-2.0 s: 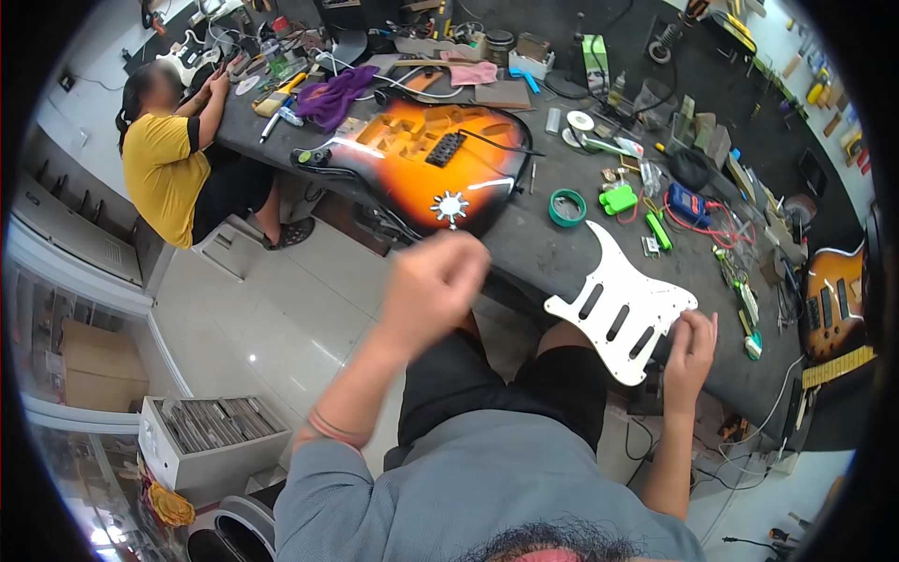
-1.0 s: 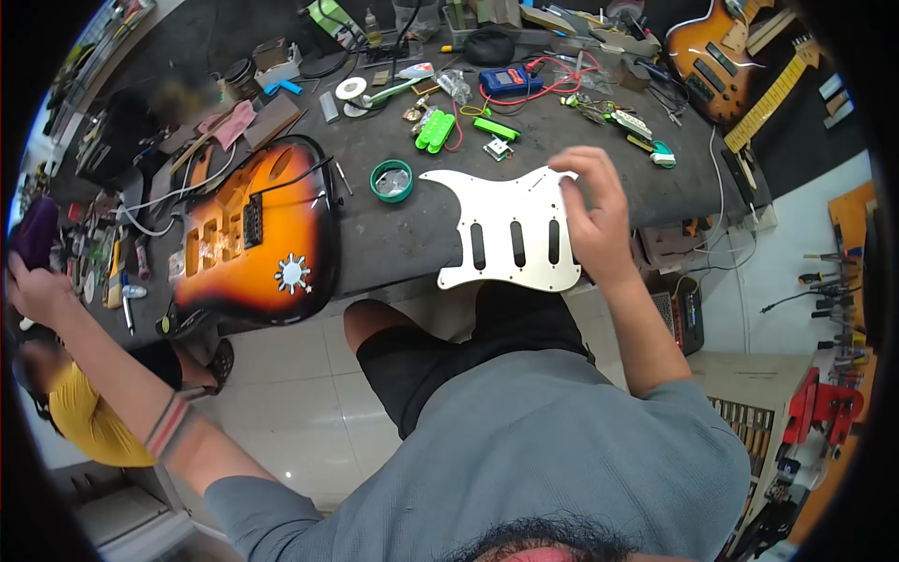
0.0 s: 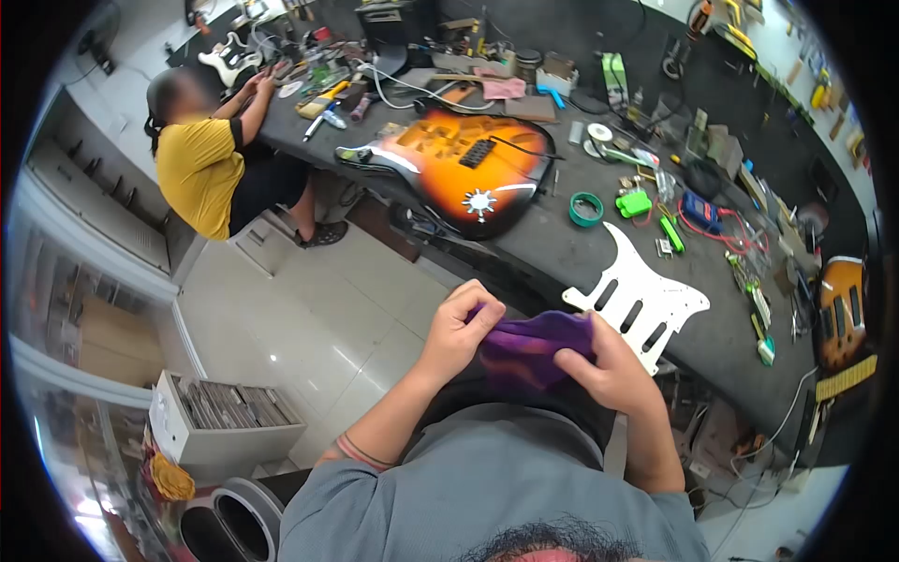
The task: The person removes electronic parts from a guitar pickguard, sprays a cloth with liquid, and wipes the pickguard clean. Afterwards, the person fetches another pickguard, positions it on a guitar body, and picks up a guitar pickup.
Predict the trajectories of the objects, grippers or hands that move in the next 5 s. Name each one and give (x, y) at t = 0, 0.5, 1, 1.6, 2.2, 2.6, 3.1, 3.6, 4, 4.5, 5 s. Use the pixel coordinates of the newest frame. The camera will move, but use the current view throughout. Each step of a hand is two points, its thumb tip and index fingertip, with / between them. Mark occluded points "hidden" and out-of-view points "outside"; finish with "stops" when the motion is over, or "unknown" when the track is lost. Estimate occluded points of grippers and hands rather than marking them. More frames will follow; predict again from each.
purple cloth: (537, 351) (593, 363) (617, 329) (577, 113) (517, 74) (591, 89) (723, 284) (742, 478) (735, 487) (721, 481) (726, 485)
green spray bottle: (332, 63) (332, 63) (332, 63) (332, 63) (322, 58) (311, 36) (451, 171) (643, 450) (639, 445) (644, 451) (638, 453)
left hand: (502, 319)/(499, 314) (534, 318)/(543, 304) (384, 149)/(384, 144) (316, 62)/(306, 67) (322, 48)/(307, 49) (298, 17)/(288, 13) (414, 124)/(459, 93) (697, 482)/(688, 462) (699, 481)/(699, 453) (701, 486)/(705, 457) (699, 489)/(701, 461)
right hand: (556, 359)/(560, 329) (613, 332)/(601, 300) (593, 304)/(592, 271) (576, 142)/(580, 127) (529, 99)/(536, 86) (596, 119)/(602, 97) (691, 285)/(706, 249) (716, 449)/(744, 423) (714, 463)/(745, 440) (737, 469)/(739, 441) (742, 468)/(742, 449)

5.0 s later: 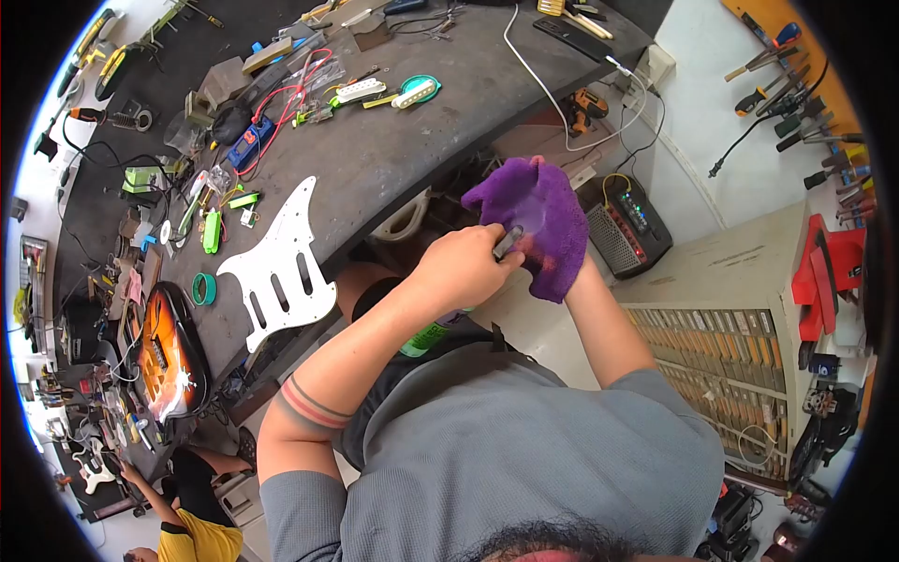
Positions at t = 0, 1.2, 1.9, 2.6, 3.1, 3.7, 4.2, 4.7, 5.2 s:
white guitar pickguard: (281, 270) (281, 270) (261, 284) (283, 302) (287, 314) (300, 316) (302, 317) (288, 310) (286, 307)
purple cloth: (537, 221) (459, 220) (266, 290) (294, 270) (265, 287) (232, 299) (233, 300) (269, 274) (282, 247)
green spray bottle: (442, 316) (461, 35) (453, 41) stops
left hand: (522, 259)/(497, 235) (479, 1)/outside (240, 346)/(259, 331) (258, 360)/(274, 353) stops
right hand: (545, 171)/(517, 164) (426, 210)/(418, 184) (283, 325)/(263, 324) (306, 292)/(273, 256) (289, 320)/(257, 290) (236, 325)/(218, 302) (238, 329)/(219, 304) (294, 310)/(268, 272) (309, 275)/(285, 235)

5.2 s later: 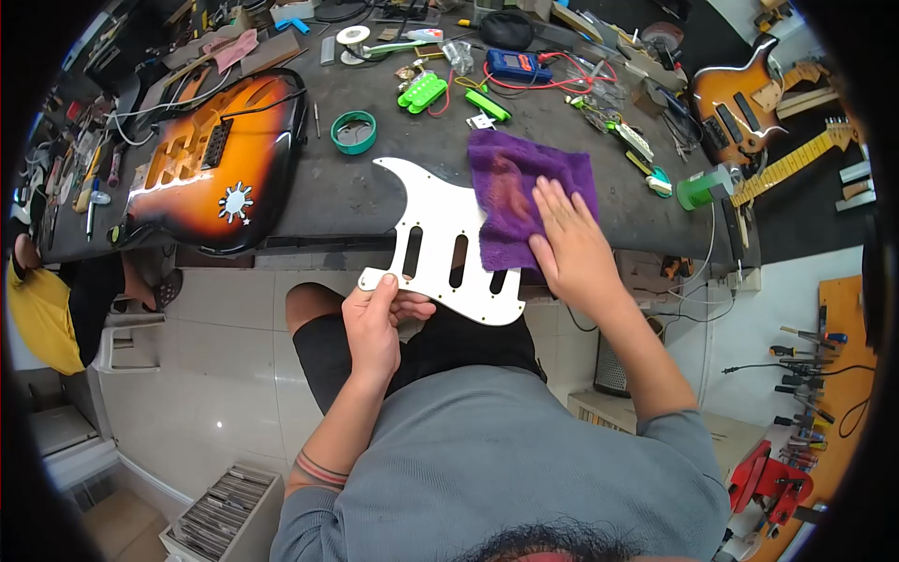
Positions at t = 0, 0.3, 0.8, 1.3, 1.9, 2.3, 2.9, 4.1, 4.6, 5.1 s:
white guitar pickguard: (452, 239) (451, 250) (450, 258) (453, 254) (439, 250) (432, 227) (413, 201) (483, 257) (488, 273) (182, 196)
purple cloth: (528, 197) (477, 199) (458, 200) (465, 196) (477, 223) (510, 234) (612, 211) (501, 179) (483, 212) (607, 141)
left hand: (386, 273)/(412, 280) (387, 273)/(413, 281) (384, 271)/(415, 274) (381, 265)/(406, 270) (375, 274)/(398, 280) (391, 265)/(402, 257) (347, 239)/(353, 232) (412, 249)/(423, 270) (416, 277)/(426, 287) (132, 314)/(147, 301)
right hand: (533, 244)/(541, 192) (455, 257)/(451, 207) (472, 256)/(452, 209) (480, 222)/(465, 177) (478, 260)/(463, 219) (479, 302)/(465, 259) (649, 211)/(645, 171) (466, 209)/(461, 189) (467, 255)/(447, 221) (680, 168)/(665, 131)

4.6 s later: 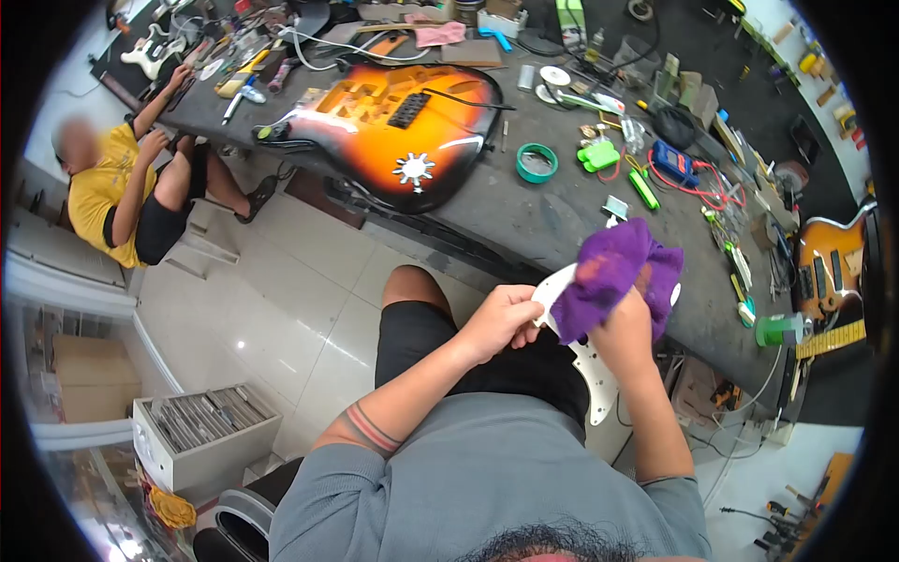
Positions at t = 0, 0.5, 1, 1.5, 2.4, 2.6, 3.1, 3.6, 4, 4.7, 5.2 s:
white guitar pickguard: (590, 330) (368, 136) (357, 79) (585, 220) (611, 340) (606, 330) (607, 336) (611, 337) (611, 319) (610, 318) (655, 300)
purple cloth: (618, 278) (725, 259) (711, 285) (757, 327) (650, 288) (657, 296) (657, 288) (638, 284) (641, 316) (718, 334) (751, 367)
left hand: (542, 307)/(545, 319) (280, 208)/(301, 206) (358, 114)/(369, 111) (479, 223)/(495, 228) (565, 321)/(565, 335) (565, 319)/(566, 333) (561, 311)/(573, 320) (563, 299)/(582, 302) (566, 303)/(582, 308) (555, 273)/(570, 282) (635, 251)/(631, 237)
right hand: (590, 307)/(589, 273) (769, 303)/(769, 267) (753, 299)/(749, 263) (787, 361)/(791, 320) (618, 302)/(625, 269) (611, 325)/(623, 285) (623, 303)/(627, 270) (593, 311)/(596, 278) (603, 367)/(601, 336) (757, 344)/(752, 310) (784, 399)/(789, 357)

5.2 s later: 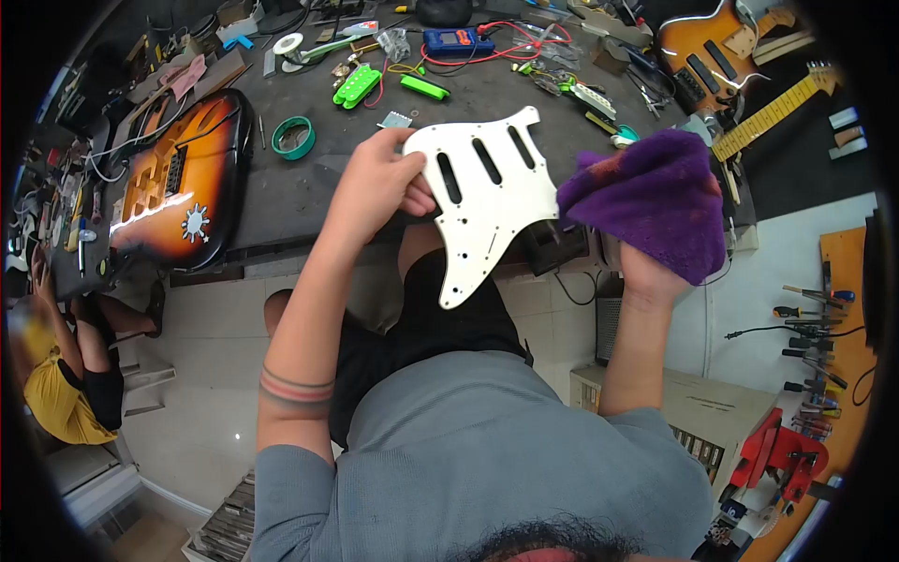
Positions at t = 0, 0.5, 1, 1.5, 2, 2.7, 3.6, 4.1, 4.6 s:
white guitar pickguard: (485, 190) (497, 174) (486, 174) (484, 176) (497, 188) (503, 195) (496, 185) (499, 193) (506, 196)
purple cloth: (650, 201) (548, 191) (508, 191) (521, 218) (474, 163) (478, 152) (553, 161) (555, 137) (503, 182)
left hand: (423, 155)/(422, 143) (468, 236)/(471, 207) (451, 258)/(460, 245) (460, 253)/(465, 229) (463, 249)/(472, 231) (462, 257)/(468, 226) (458, 257)/(462, 224) (461, 259)/(467, 225) (430, 235)/(468, 233)
right hand: (720, 218)/(696, 166) (520, 232)/(522, 207) (487, 227)/(481, 209) (494, 270)/(489, 244) (450, 191)/(452, 178) (458, 171)/(464, 165) (544, 177)/(547, 175) (540, 152)/(542, 147) (493, 240)/(494, 225)

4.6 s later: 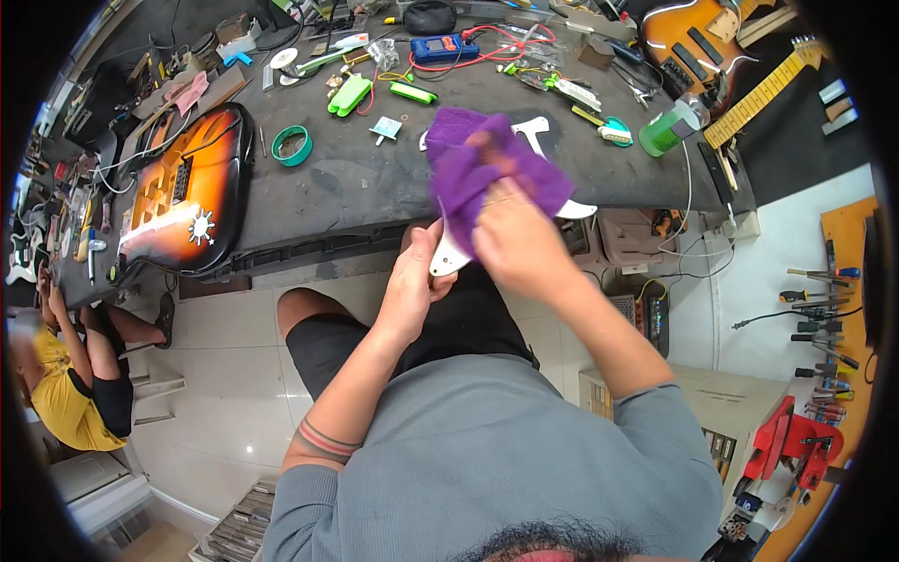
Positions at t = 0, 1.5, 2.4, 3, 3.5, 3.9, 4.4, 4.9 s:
white guitar pickguard: (489, 185) (468, 177) (468, 177) (492, 149) (487, 161) stops
purple cloth: (489, 176) (458, 269) (321, 301) (426, 193) (462, 176) (398, 104) (485, 81) (485, 81)
pinkish plastic bin lid: (641, 243) (641, 243) (641, 243) (641, 243) (641, 243) (641, 243) (648, 238) (665, 235)
left hand: (419, 228)/(459, 227) (430, 297)/(427, 262) (281, 301)/(294, 257) (457, 232)/(467, 197) (499, 177)/(504, 160) (440, 50)/(439, 31) (645, 297)/(656, 293) (603, 274)/(601, 266)
right hand: (482, 232)/(484, 217) (436, 251)/(395, 255) (425, 278)/(403, 288) (526, 210)/(531, 171) (534, 206)/(564, 166) (568, 264)/(600, 241) (625, 255)/(616, 254) (659, 252)/(650, 250)

